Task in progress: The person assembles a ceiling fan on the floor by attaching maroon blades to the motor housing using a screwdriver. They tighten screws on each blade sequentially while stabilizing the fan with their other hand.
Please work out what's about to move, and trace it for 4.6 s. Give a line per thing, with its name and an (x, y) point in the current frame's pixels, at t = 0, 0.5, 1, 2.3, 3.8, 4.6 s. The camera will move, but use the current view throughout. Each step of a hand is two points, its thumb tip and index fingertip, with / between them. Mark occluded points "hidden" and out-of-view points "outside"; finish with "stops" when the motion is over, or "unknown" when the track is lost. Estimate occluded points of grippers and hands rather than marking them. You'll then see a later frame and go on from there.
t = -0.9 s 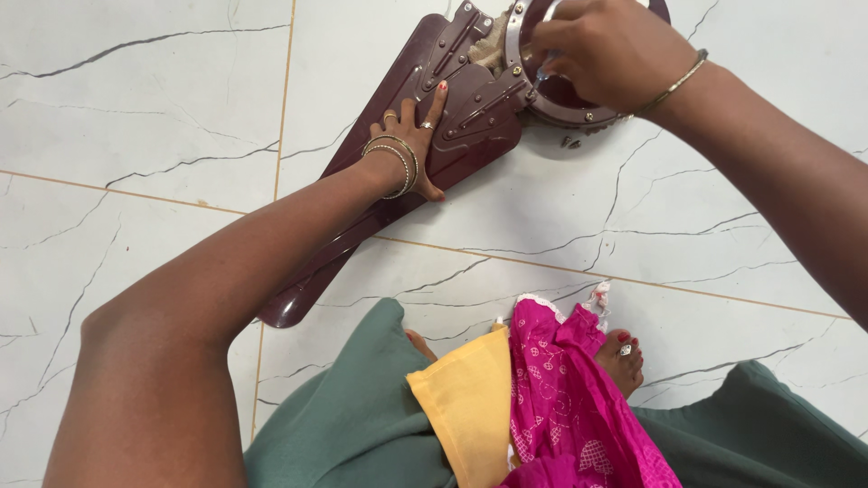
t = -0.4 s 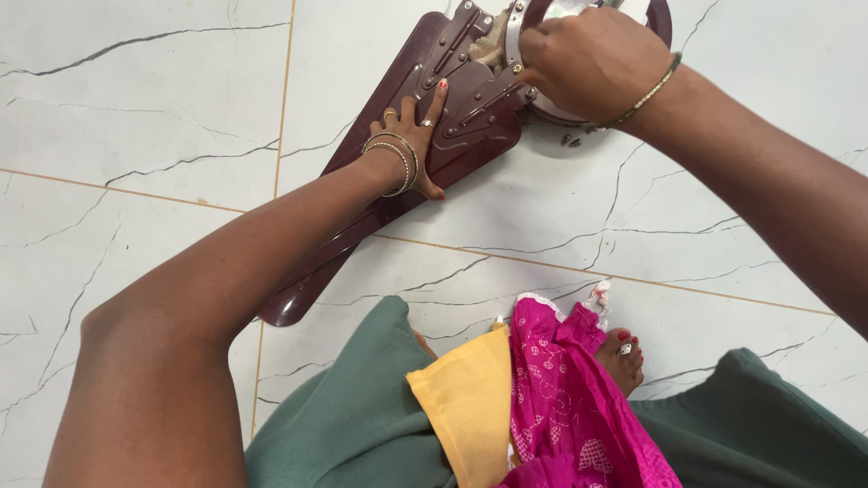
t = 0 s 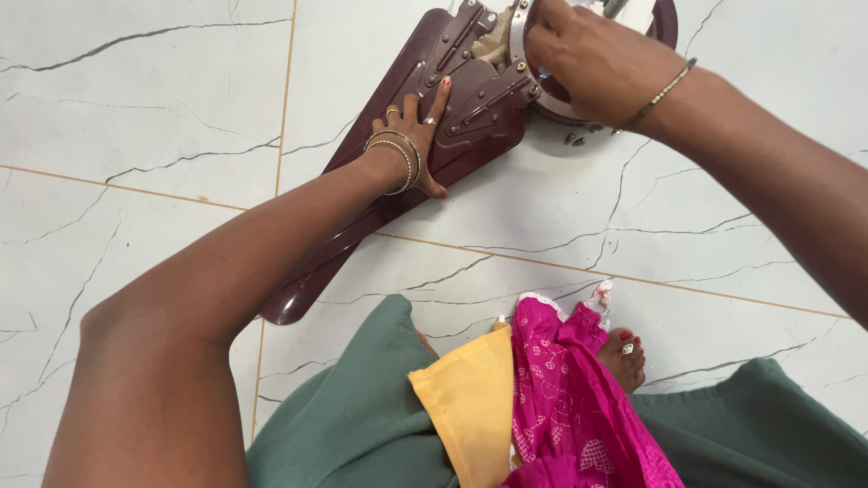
screwdriver with clear handle: (545, 70) hidden hidden (545, 77) hidden (563, 58)
right hand: (543, 84)/(545, 64) (527, 96)/(553, 69) (526, 94)/(545, 68) (545, 67)/(538, 55) (577, 78)/(561, 46) (579, 38)/(570, 33)

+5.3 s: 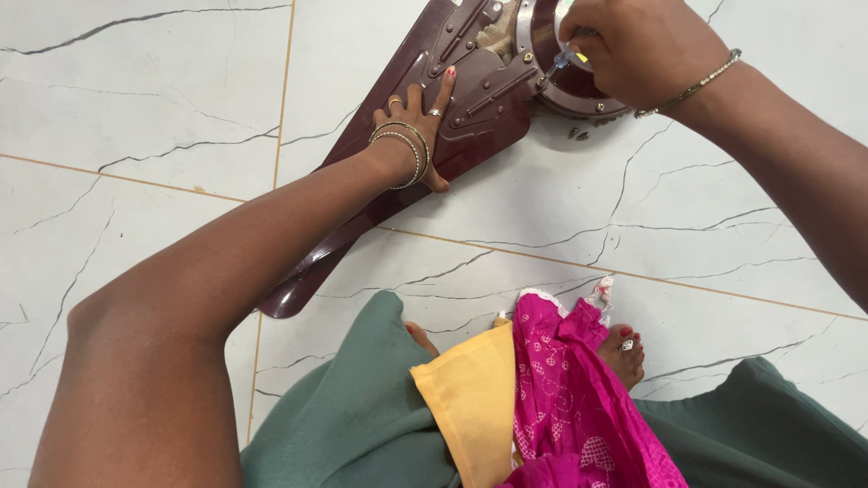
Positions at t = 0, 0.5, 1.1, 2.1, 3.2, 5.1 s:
screwdriver with clear handle: (563, 58) (559, 61) hidden hidden hidden (570, 8)
maroon fan blade: (389, 194) (389, 194) (389, 194) (384, 203) (384, 201) (292, 107)
left hand: (443, 198)/(448, 70) (444, 197)/(448, 70) (444, 198)/(447, 71) (454, 204)/(448, 80) (451, 204)/(448, 80) (389, 146)/(433, 11)
right hand: (576, 35)/(569, 43) (564, 57)/(556, 51) (555, 58)/(555, 45) (544, 57)/(579, 60) (536, 64)/(573, 12) outside/(642, 9)

